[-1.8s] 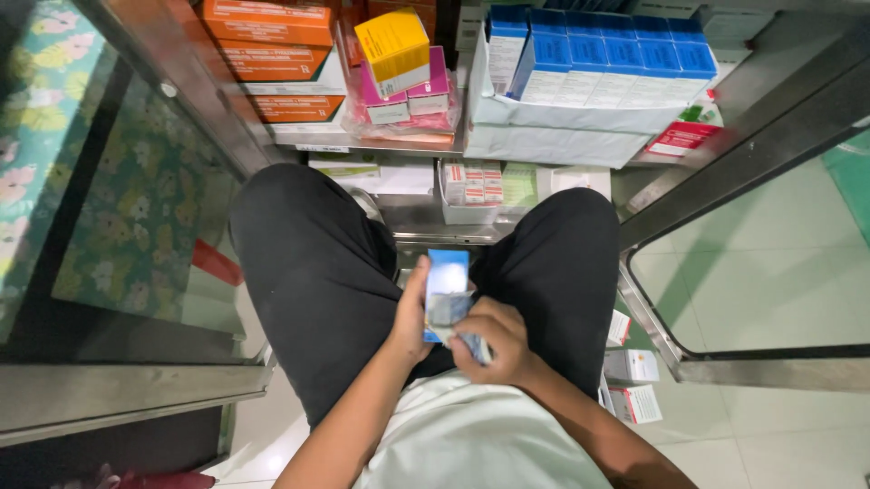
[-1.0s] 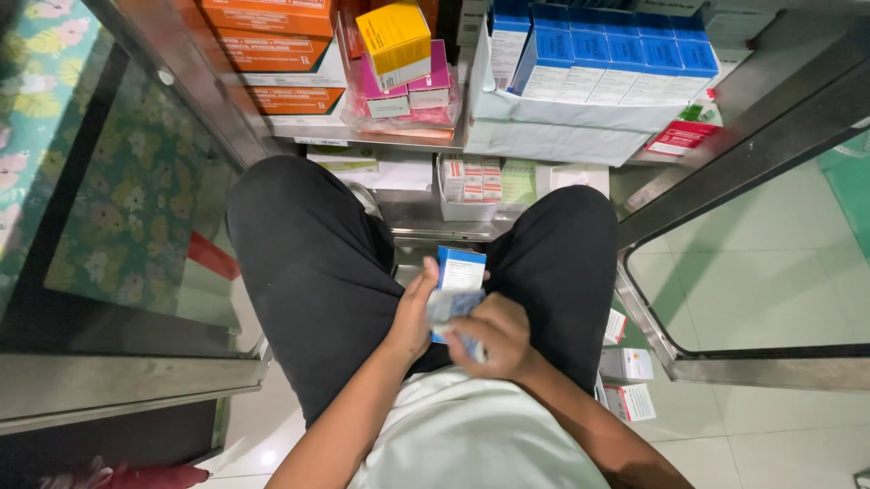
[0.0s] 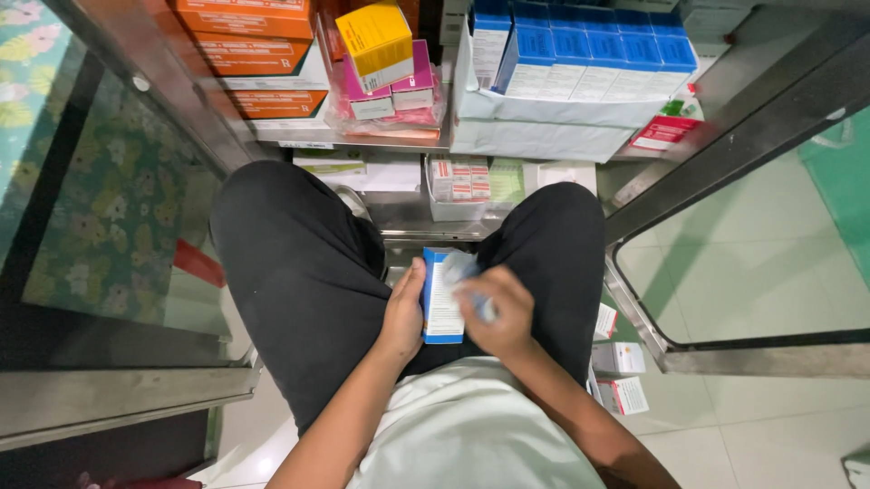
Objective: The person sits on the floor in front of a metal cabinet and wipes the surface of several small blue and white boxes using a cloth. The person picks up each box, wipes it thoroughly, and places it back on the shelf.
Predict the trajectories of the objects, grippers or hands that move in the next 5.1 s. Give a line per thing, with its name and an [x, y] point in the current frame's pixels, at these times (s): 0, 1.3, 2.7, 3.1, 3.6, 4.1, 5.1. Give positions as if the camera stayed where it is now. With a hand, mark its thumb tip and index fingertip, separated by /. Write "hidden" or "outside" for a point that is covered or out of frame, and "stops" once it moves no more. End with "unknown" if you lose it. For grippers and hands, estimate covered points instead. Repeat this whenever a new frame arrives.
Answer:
small blue and white medicine box: [443, 296] [452, 296] [439, 280] [437, 280] [435, 278] [438, 282] [451, 295]
crumpled blue-grey cloth: [466, 277] [474, 269] [463, 279] [461, 288] [441, 304] [467, 272] [477, 271]
left hand: [419, 259]/[442, 265] [438, 266]/[451, 258] [418, 254]/[428, 250] [424, 257]/[430, 248] [406, 248]/[441, 250] [409, 252]/[436, 260] [434, 270]/[450, 261]
right hand: [460, 295]/[459, 288] [466, 287]/[467, 279] [457, 297]/[457, 291] [459, 304]/[457, 300] [444, 315]/[446, 307] [461, 289]/[463, 283] [471, 284]/[470, 281]

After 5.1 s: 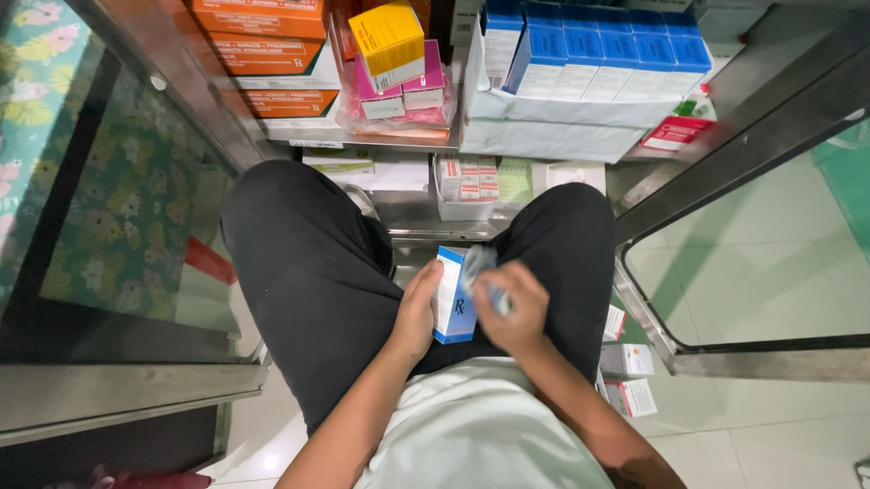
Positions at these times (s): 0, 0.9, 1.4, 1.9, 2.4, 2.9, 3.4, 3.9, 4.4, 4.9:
small blue and white medicine box: [455, 295] [441, 284] [434, 279] [435, 278] [448, 284] [452, 291] [457, 294] [446, 293] [444, 289] [466, 289]
crumpled blue-grey cloth: [481, 270] [450, 306] [450, 297] [463, 283] [451, 302] [479, 271] [474, 285] [454, 294] [446, 299] [489, 276]
left hand: [438, 270]/[454, 261] [420, 248]/[444, 263] [402, 250]/[436, 255] [402, 252]/[436, 252] [421, 258]/[440, 263] [435, 262]/[445, 253] [434, 265]/[455, 266] [422, 265]/[439, 273] [422, 261]/[441, 271] [442, 256]/[464, 267]
right hand: [475, 284]/[474, 281] [451, 318]/[449, 313] [451, 311]/[449, 305] [457, 306]/[455, 300] [453, 313]/[452, 306] [474, 287]/[473, 280] [467, 300]/[466, 294] [450, 305]/[448, 299] [447, 309]/[445, 303] [484, 293]/[482, 286]

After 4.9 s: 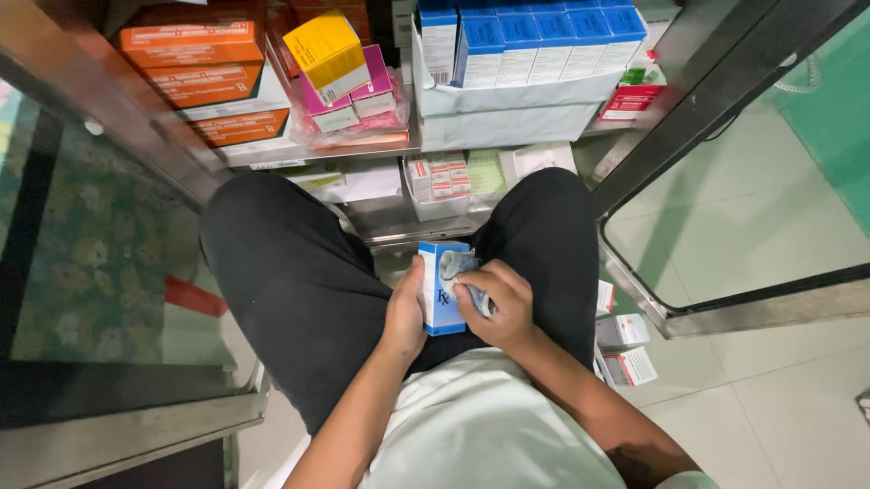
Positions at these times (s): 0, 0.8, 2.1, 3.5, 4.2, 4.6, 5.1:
small blue and white medicine box: [443, 287] [424, 284] [427, 287] [409, 279] [419, 286] [430, 290] [438, 295]
crumpled blue-grey cloth: [461, 272] [430, 301] [442, 274] [420, 309] [425, 305] [441, 287] [458, 273]
left hand: [415, 257]/[439, 265] [394, 253]/[428, 264] [401, 257]/[425, 267] [374, 259]/[412, 253] [384, 260]/[416, 258] [401, 259]/[425, 264] [410, 261]/[428, 271]
right hand: [457, 289]/[455, 282] [433, 319]/[430, 312] [443, 293]/[441, 286] [425, 316]/[424, 312] [430, 313]/[428, 308] [441, 302]/[438, 294] [452, 293]/[453, 286]

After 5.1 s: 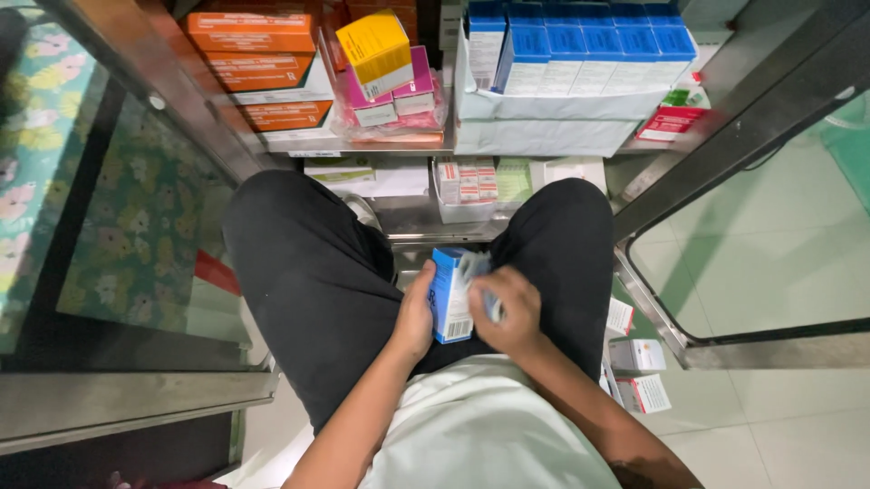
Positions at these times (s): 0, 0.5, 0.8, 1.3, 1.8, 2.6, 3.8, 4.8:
small blue and white medicine box: [453, 295] [441, 288] [430, 274] [426, 275] [435, 277] [444, 284] [444, 281] [433, 273]
crumpled blue-grey cloth: [476, 273] [459, 283] [459, 285] [454, 287] [450, 299] [470, 279] [460, 290] [457, 292]
left hand: [428, 258]/[445, 271] [434, 268]/[434, 256] [411, 260]/[424, 251] [393, 258]/[429, 247] [406, 258]/[433, 256] [421, 265]/[440, 256] [423, 262]/[444, 253] [414, 263]/[421, 244]
right hand: [468, 292]/[470, 285] [465, 294]/[461, 287] [459, 296]/[456, 291] [451, 303]/[449, 298] [450, 310]/[450, 303] [468, 290]/[467, 284] [462, 299]/[459, 295] [461, 297]/[453, 297]

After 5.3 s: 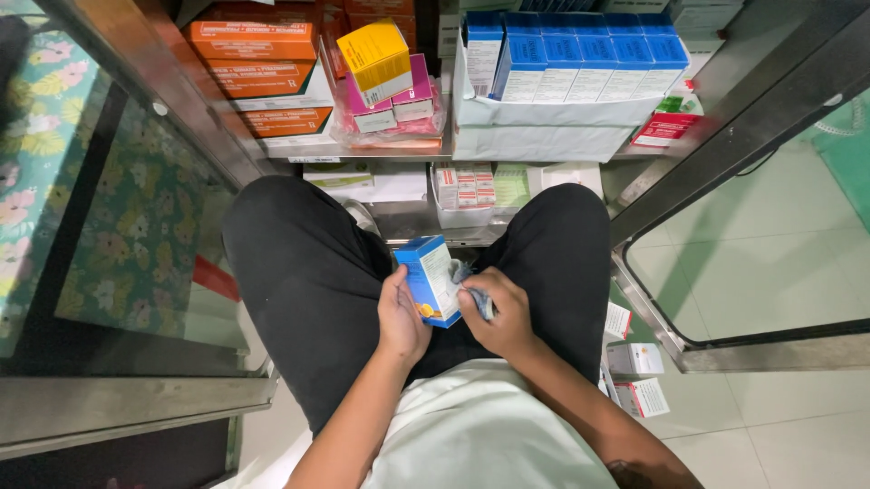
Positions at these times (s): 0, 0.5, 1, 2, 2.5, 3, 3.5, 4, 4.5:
small blue and white medicine box: [431, 281] [439, 286] [456, 291] [425, 280] [426, 278] [426, 285] [443, 288] [452, 291] [444, 289]
crumpled blue-grey cloth: [465, 281] [458, 295] [492, 270] [462, 284] [446, 305] [459, 290] [466, 289] [484, 274] [466, 287]
left hand: [401, 269]/[420, 252] [416, 270]/[437, 258] [435, 278]/[446, 268] [401, 270]/[419, 250] [400, 268]/[416, 249] [408, 269]/[416, 249] [429, 274]/[437, 254] [445, 286]/[444, 254] [436, 282]/[434, 250]
right hand: [460, 295]/[461, 292] [453, 306]/[455, 299] [482, 282]/[483, 278] [460, 298]/[456, 296] [448, 313]/[447, 311] [465, 296]/[462, 297] [466, 296]/[463, 296] [481, 282]/[482, 281] [466, 293]/[466, 290]

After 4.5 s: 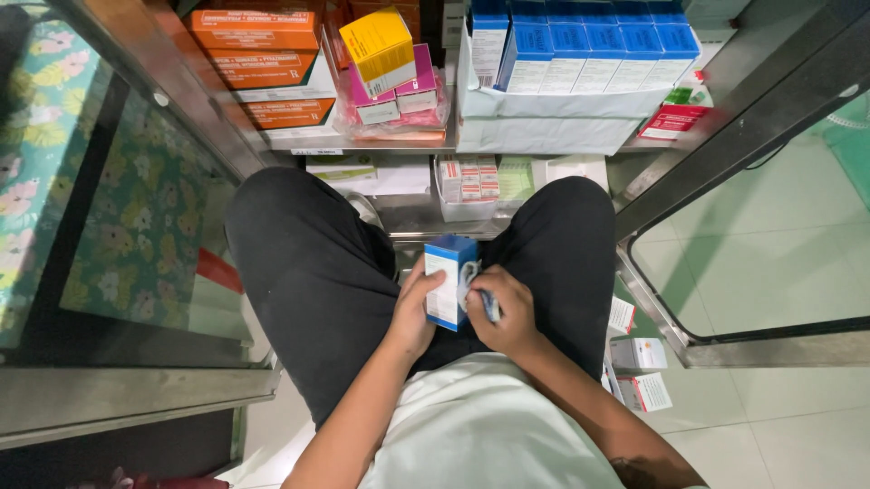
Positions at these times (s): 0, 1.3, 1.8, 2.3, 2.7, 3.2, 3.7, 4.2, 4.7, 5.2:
small blue and white medicine box: [449, 283] [441, 279] [441, 282] [447, 284] [456, 286] [468, 293] [460, 289] [436, 281] [427, 273] [426, 278]
crumpled blue-grey cloth: [472, 281] [466, 291] [474, 279] [466, 288] [483, 274] [496, 277] [491, 268] [463, 289] [465, 274] [461, 291]
left hand: [441, 276]/[439, 244] [416, 265]/[428, 243] [413, 271]/[428, 250] [440, 275]/[446, 254] [450, 276]/[451, 252] [471, 288]/[474, 268] [454, 283]/[459, 266] [414, 263]/[430, 250] [397, 258]/[419, 247] [422, 262]/[417, 247]
right hand: [471, 287]/[471, 285] [465, 297]/[461, 293] [470, 289]/[467, 286] [464, 296]/[464, 293] [480, 283]/[481, 277] [492, 282]/[493, 278] [486, 274]/[488, 270] [460, 293]/[457, 292] [466, 286]/[463, 286] [457, 302]/[463, 291]

